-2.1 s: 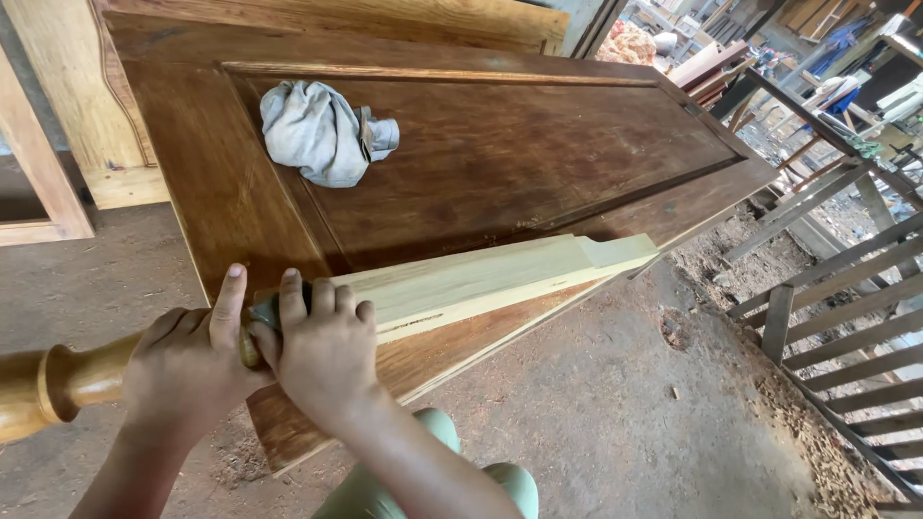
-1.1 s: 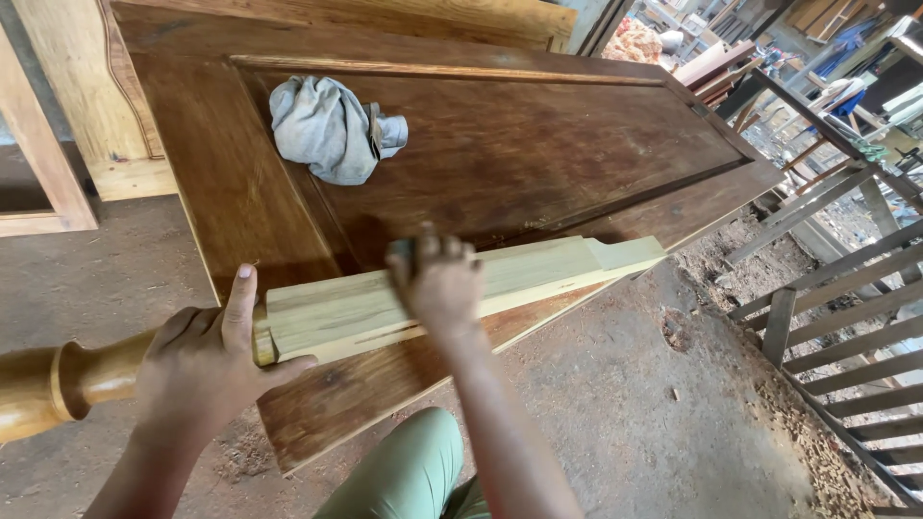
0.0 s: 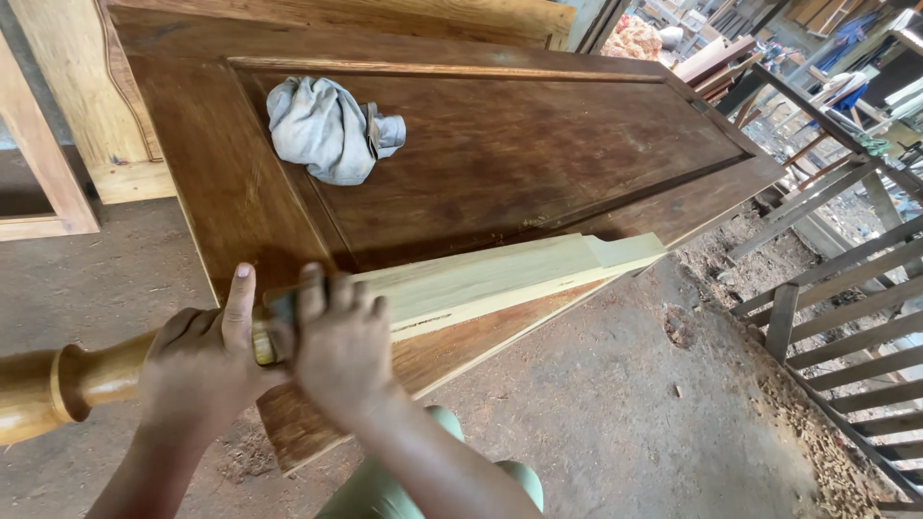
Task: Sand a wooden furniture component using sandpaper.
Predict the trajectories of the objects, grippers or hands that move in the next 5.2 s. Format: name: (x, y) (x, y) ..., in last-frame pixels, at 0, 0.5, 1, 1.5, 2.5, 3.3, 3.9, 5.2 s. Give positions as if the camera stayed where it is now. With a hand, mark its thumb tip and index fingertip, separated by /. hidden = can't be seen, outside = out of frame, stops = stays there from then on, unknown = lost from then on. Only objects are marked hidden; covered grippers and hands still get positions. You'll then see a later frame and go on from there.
pale wooden furniture leg with turned end: (407, 296) (396, 299) (402, 296) (403, 300) (404, 301) (425, 293) (393, 304) (396, 304)
dark sandpaper block: (286, 314) (501, 263) (373, 298) (356, 286) (275, 314) (328, 293) (469, 261) (551, 240)
left hand: (291, 345)/(236, 264) (313, 362)/(254, 284) (310, 361)/(255, 288) (312, 366)/(243, 271) (284, 340)/(240, 268) (308, 366)/(260, 302) (306, 361)/(253, 303) (297, 366)/(246, 314)
right hand: (287, 308)/(333, 263) (482, 261)/(515, 242) (367, 295)/(403, 257) (343, 282)/(384, 249) (282, 311)/(324, 263) (320, 296)/(359, 255) (465, 248)/(499, 235) (539, 234)/(569, 224)

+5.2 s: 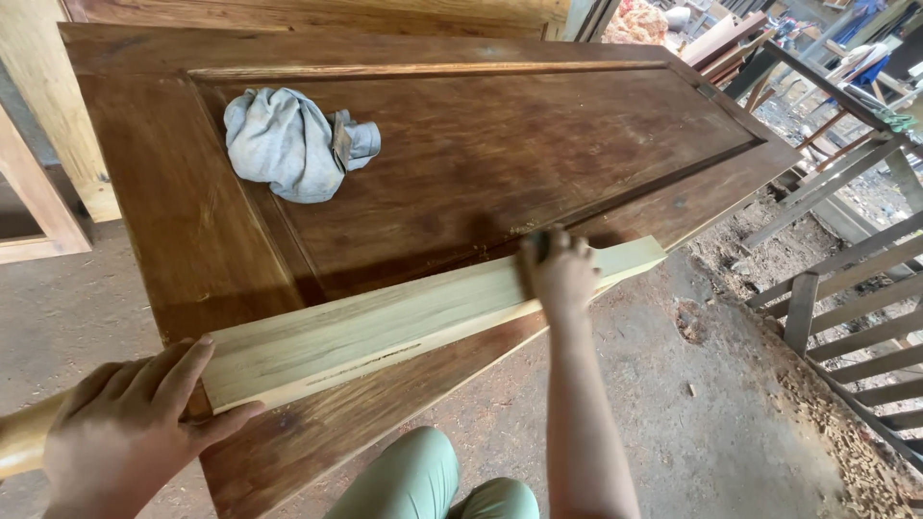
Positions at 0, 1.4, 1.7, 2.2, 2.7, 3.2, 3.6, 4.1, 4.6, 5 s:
pale wooden furniture leg with turned end: (363, 327) (362, 326) (365, 329) (365, 326) (346, 332) (379, 333) (408, 326) (409, 305) (403, 319) (429, 306)
dark sandpaper block: (538, 247) (566, 255) (504, 270) (565, 247) (399, 275) (442, 297) (474, 278) (362, 307) (483, 279) (391, 310)
left hand: (251, 403)/(192, 349) (255, 401)/(196, 347) (256, 403)/(195, 345) (256, 401)/(198, 344) (259, 400)/(192, 334) (466, 317)/(449, 246) (507, 285)/(499, 237) (384, 336)/(373, 298) (515, 295)/(485, 266) (412, 342)/(392, 292)
right hand: (524, 241)/(557, 229) (553, 251)/(584, 245) (495, 261)/(531, 246) (550, 242)/(583, 233) (388, 281)/(427, 249) (502, 284)/(507, 263) (507, 290)/(536, 268) (510, 288)/(533, 266) (510, 287)/(533, 265) (519, 290)/(533, 267)

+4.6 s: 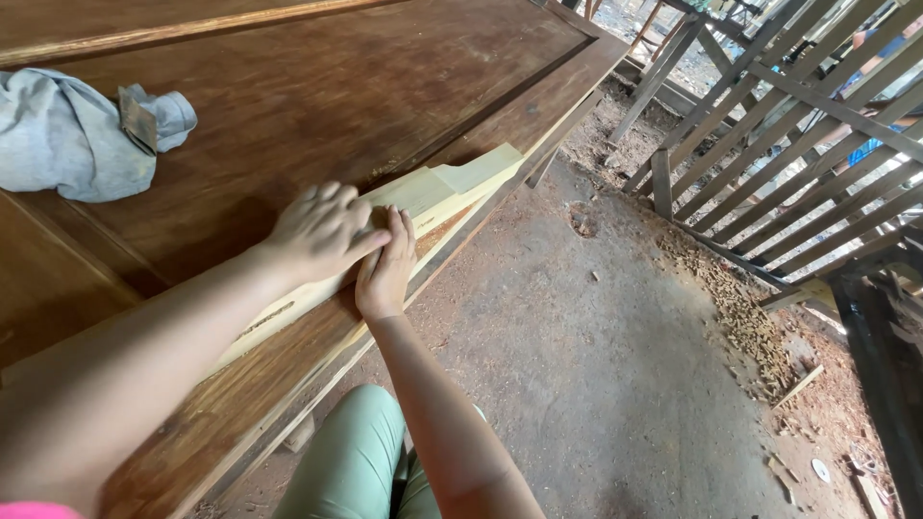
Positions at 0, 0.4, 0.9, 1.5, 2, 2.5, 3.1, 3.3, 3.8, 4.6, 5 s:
pale wooden furniture leg with turned end: (267, 300) (293, 278) (253, 294) (234, 304) (230, 327) (265, 288) (238, 316) (235, 317) (230, 302) (234, 302) (231, 319)
dark sandpaper block: (346, 235) (249, 294) (178, 331) (168, 347) (316, 259) (203, 325) (326, 235) (329, 236) (120, 342) (141, 332) (270, 264)
left hand: (381, 242)/(348, 223) (279, 320)/(249, 275) (211, 359)/(187, 327) (199, 377)/(171, 347) (351, 278)/(312, 262) (237, 354)/(206, 329) (360, 254)/(320, 240) (365, 256)/(321, 240) (170, 373)/(139, 340) (193, 358)/(158, 333) (312, 277)/(275, 261)

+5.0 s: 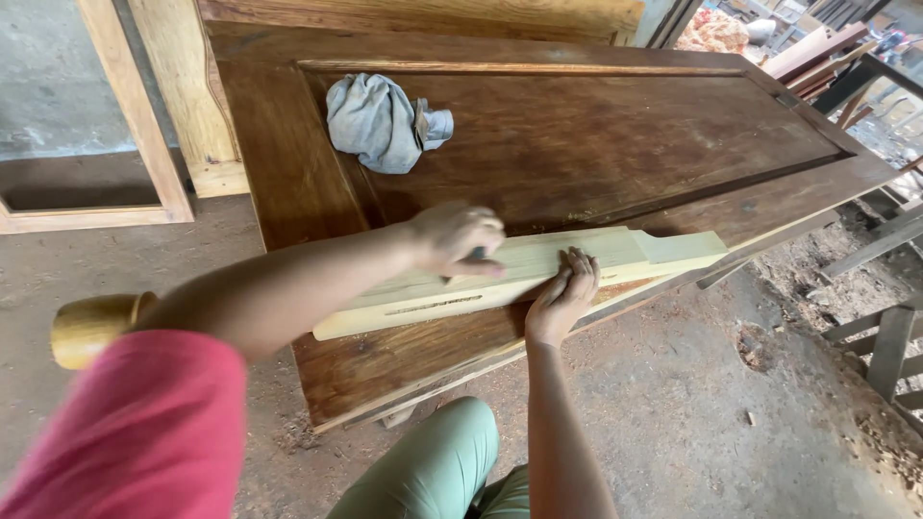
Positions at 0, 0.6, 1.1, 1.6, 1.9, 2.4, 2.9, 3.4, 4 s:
pale wooden furniture leg with turned end: (425, 288) (437, 289) (437, 288) (433, 284) (433, 281) (433, 290) (457, 277) (490, 285) (425, 286)
dark sandpaper block: (472, 255) (419, 266) (409, 275) (376, 279) (371, 277) (506, 257) (424, 276) (593, 235) (484, 256)
left hand: (500, 276)/(473, 255) (448, 276)/(420, 265) (446, 269)/(420, 265) (413, 274)/(386, 269) (408, 275)/(380, 268) (541, 265)/(509, 252) (453, 294)/(424, 280) (626, 237)/(591, 236) (520, 253)/(487, 248)
right hand: (571, 268)/(571, 252) (571, 267)/(566, 254) (568, 268)/(564, 255) (565, 269)/(560, 257) (564, 269)/(560, 256) (571, 271)/(570, 259) (571, 271)/(568, 261) (569, 278)/(594, 263) (614, 291)/(613, 283)

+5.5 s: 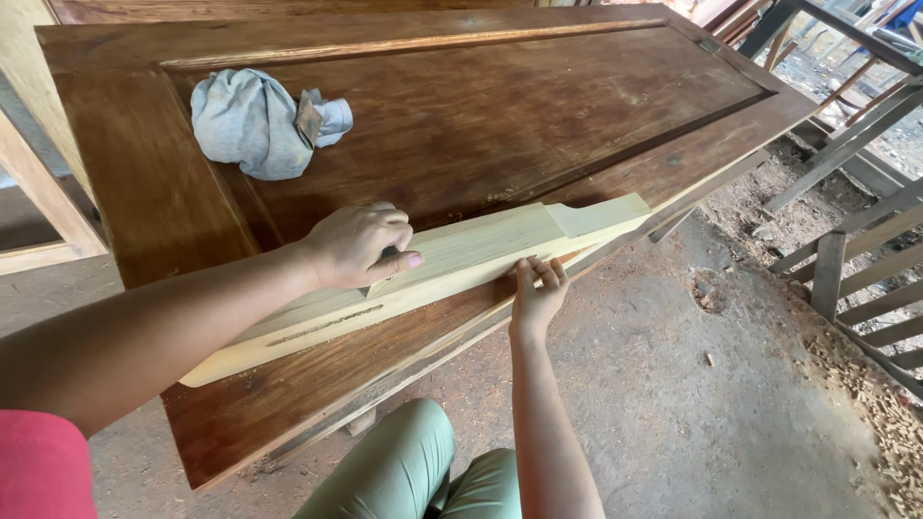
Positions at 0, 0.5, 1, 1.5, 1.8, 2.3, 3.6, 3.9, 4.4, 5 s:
pale wooden furniture leg with turned end: (329, 307) (363, 294) (338, 294) (333, 311) (365, 301) (376, 307) (419, 278) (414, 279) (407, 287) (376, 287)
dark sandpaper block: (384, 261) (500, 240) (544, 224) (414, 277) (493, 240) (532, 232) (513, 235) (510, 239) (520, 234) (560, 215)
left hand: (422, 263)/(388, 255) (539, 246)/(503, 238) (584, 218)/(546, 219) (455, 270)/(423, 263) (532, 234)/(502, 231) (567, 220)/(535, 224) (548, 232)/(511, 229) (545, 230)/(509, 231) (540, 198)/(538, 195) (346, 339)/(327, 272)
right hand: (521, 260)/(522, 263) (527, 262)/(525, 269) (545, 272)/(541, 275) (554, 231)/(555, 223) (566, 236)/(564, 224) (570, 239)/(587, 229) (603, 211)/(615, 199) (580, 234)/(566, 217) (496, 246)/(538, 187) (563, 224)/(571, 212)

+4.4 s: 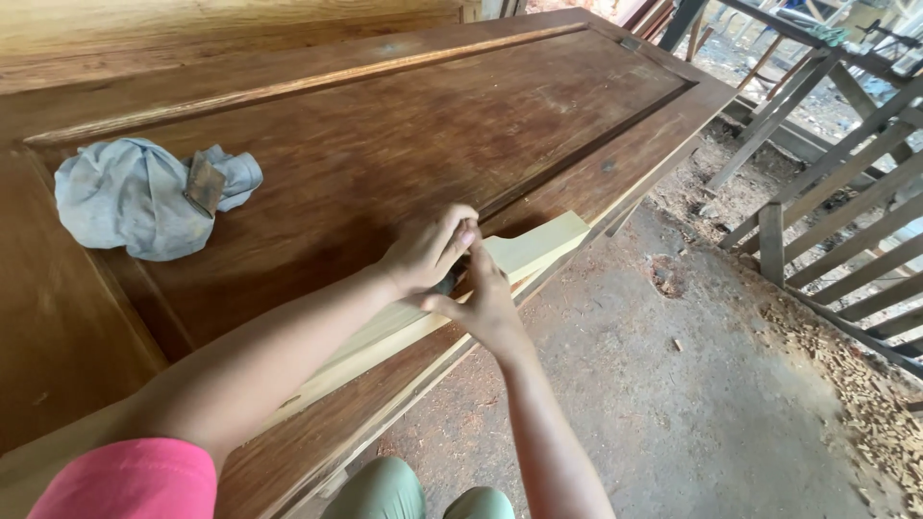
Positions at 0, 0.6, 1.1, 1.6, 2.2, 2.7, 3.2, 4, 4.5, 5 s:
pale wooden furniture leg with turned end: (325, 363) (293, 364) (289, 359) (295, 366) (297, 356) (303, 364) (304, 357) stops
dark sandpaper block: (451, 277) (496, 245) (491, 234) (518, 220) (527, 223) (575, 219) (572, 201) (536, 239) (545, 221) (581, 209)
left hand: (469, 233)/(468, 228) (257, 439)/(222, 363) (262, 410)/(230, 347) (263, 422)/(232, 354) (267, 416)/(237, 352) (266, 429)/(242, 365) (271, 419)/(245, 358) (269, 428)/(249, 368) (269, 430)/(248, 369) (272, 422)/(250, 364)
right hand: (422, 301)/(463, 224) (500, 255)/(508, 239) (492, 242)/(504, 229) (508, 227)/(522, 215) (524, 232)/(540, 222) (568, 222)/(584, 217) (562, 206)/(581, 200) (535, 243)/(550, 232) (545, 230)/(560, 225) (574, 214)/(589, 212)

